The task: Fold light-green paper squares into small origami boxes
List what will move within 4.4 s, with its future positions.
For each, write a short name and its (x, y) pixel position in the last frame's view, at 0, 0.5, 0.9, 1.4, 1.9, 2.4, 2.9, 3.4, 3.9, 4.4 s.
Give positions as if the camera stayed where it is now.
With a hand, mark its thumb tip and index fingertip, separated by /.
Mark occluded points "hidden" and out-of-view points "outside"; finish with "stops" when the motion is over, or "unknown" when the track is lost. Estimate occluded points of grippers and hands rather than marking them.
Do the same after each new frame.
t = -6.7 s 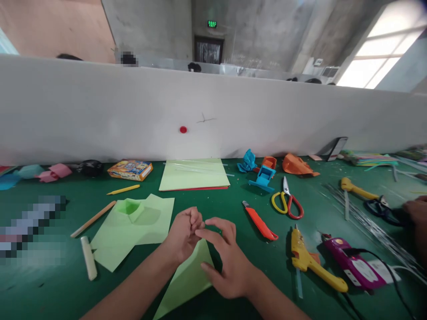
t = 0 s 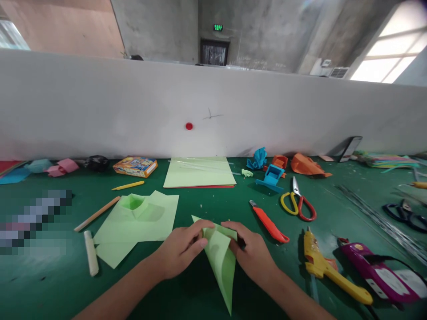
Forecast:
light-green paper square: (222, 255) (215, 240) (206, 240) (208, 250) (210, 254) (215, 255) (211, 244) (208, 241) stops
left hand: (207, 239)/(214, 229) (197, 229)/(195, 217) (187, 223)/(189, 220) (184, 234)/(197, 237) (187, 238)/(196, 240) (205, 274)/(211, 251) (208, 267)/(211, 244) (199, 259)/(207, 241) (195, 259)/(208, 246) (192, 266)/(207, 245)
right hand: (229, 238)/(220, 226) (237, 223)/(234, 207) (234, 230)/(230, 232) (236, 234)/(224, 225) (239, 237)/(221, 237) (240, 237)/(221, 242) (238, 246)/(214, 243) (232, 258)/(209, 257) (230, 259)/(209, 259) (230, 265)/(210, 260)

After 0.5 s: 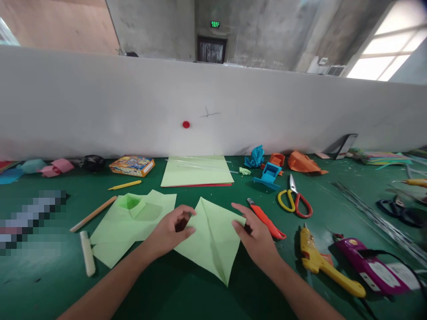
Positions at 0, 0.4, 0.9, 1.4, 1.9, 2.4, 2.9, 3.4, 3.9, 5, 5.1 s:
light-green paper square: (213, 238) (204, 239) (206, 249) (208, 252) (213, 254) (209, 243) (206, 240) stops
left hand: (195, 228)/(193, 216) (185, 222)/(187, 219) (182, 233)/(195, 236) (185, 237)/(194, 239) (203, 273)/(209, 250) (206, 266)/(209, 243) (197, 258)/(205, 239) (193, 258)/(206, 245) (190, 265)/(205, 244) (188, 257)/(204, 245) (188, 257)/(204, 244)
right hand: (235, 221)/(232, 206) (232, 229)/(228, 230) (234, 232)/(222, 223) (236, 235)/(219, 236) (238, 236)/(219, 240) (236, 244)/(212, 242) (230, 256)/(207, 255) (228, 257)/(207, 258) (228, 263)/(208, 259) (226, 269)/(208, 263) (225, 269)/(208, 263)

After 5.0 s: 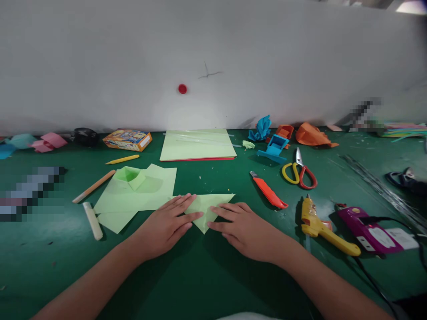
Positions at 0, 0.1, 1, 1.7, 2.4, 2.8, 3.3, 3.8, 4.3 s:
left hand: (188, 224)/(204, 213) (188, 224)/(203, 213) (190, 224)/(203, 214) (188, 228)/(194, 203) (194, 238)/(202, 211) (192, 245)/(200, 214) (192, 244)/(201, 213) stops
right hand: (224, 233)/(207, 228) (224, 233)/(207, 228) (224, 238)/(208, 230) (226, 236)/(210, 231) (220, 228)/(209, 231) (201, 211)/(197, 206) (201, 209)/(190, 196) (249, 202)/(230, 194) (256, 197)/(238, 194)

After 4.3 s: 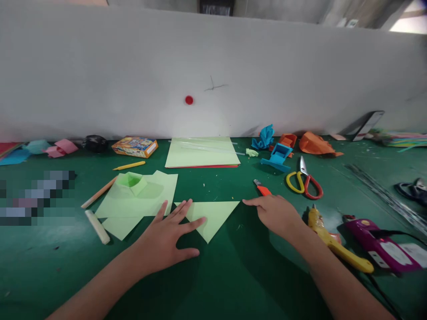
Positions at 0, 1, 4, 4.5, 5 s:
light-green paper square: (208, 217) (211, 234) (281, 161) (287, 161) (290, 162)
left hand: (199, 251)/(206, 218) (192, 239)/(208, 215) (208, 172)/(209, 164) unknown
right hand: (262, 205)/(243, 202) (246, 210)/(237, 200) (301, 175)/(303, 190) (310, 173)/(307, 184) (311, 174)/(307, 179)

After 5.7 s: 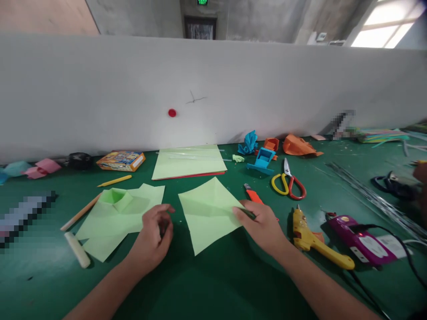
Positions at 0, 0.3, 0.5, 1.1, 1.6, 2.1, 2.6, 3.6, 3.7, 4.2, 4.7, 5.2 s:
light-green paper square: (210, 212) (202, 225) (202, 228) (202, 229) (200, 230) (198, 234) (199, 239) (206, 246) (208, 244) (205, 241) (204, 240) (200, 240)
left hand: (173, 220)/(170, 207) (178, 247)/(197, 238) (183, 253)/(201, 252) (183, 253)/(196, 251) (179, 252)/(200, 236) (176, 241)/(184, 238) (185, 243)/(187, 230) (177, 264)/(185, 256) (183, 264)/(190, 257) (179, 255)/(196, 238) (177, 252)/(193, 237) (179, 253)/(196, 242)
right hand: (235, 207)/(246, 221) (225, 218)/(220, 203) (224, 220)/(220, 201) (226, 221)/(219, 201) (225, 223)/(217, 222) (217, 239)/(211, 235) (220, 222)/(225, 229) (228, 231)/(220, 229) (232, 230)/(220, 228) (232, 227)/(216, 229) (237, 227)/(217, 229) (220, 264)/(205, 256)

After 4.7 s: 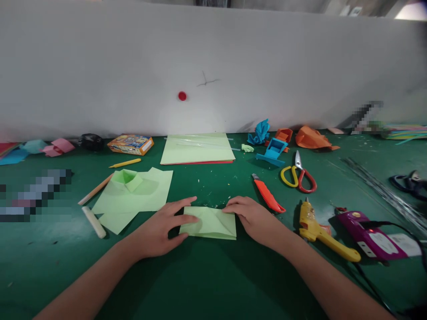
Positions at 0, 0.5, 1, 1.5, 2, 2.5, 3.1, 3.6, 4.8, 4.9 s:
left hand: (183, 231)/(198, 219) (186, 232)/(201, 224) (185, 225)/(199, 223) (185, 225)/(198, 223) (182, 225)/(198, 221) (181, 224)/(198, 221) (182, 225)/(198, 221) (178, 221)/(195, 222) (183, 229)/(196, 223) (183, 229)/(196, 223)
right hand: (242, 213)/(222, 213) (225, 244)/(211, 236) (226, 240)/(223, 245) (231, 243)/(224, 248) (232, 244)/(226, 249) (229, 242)/(215, 237) (231, 237)/(221, 241) (230, 236)/(222, 241) (244, 228)/(222, 233) (243, 229)/(221, 234)

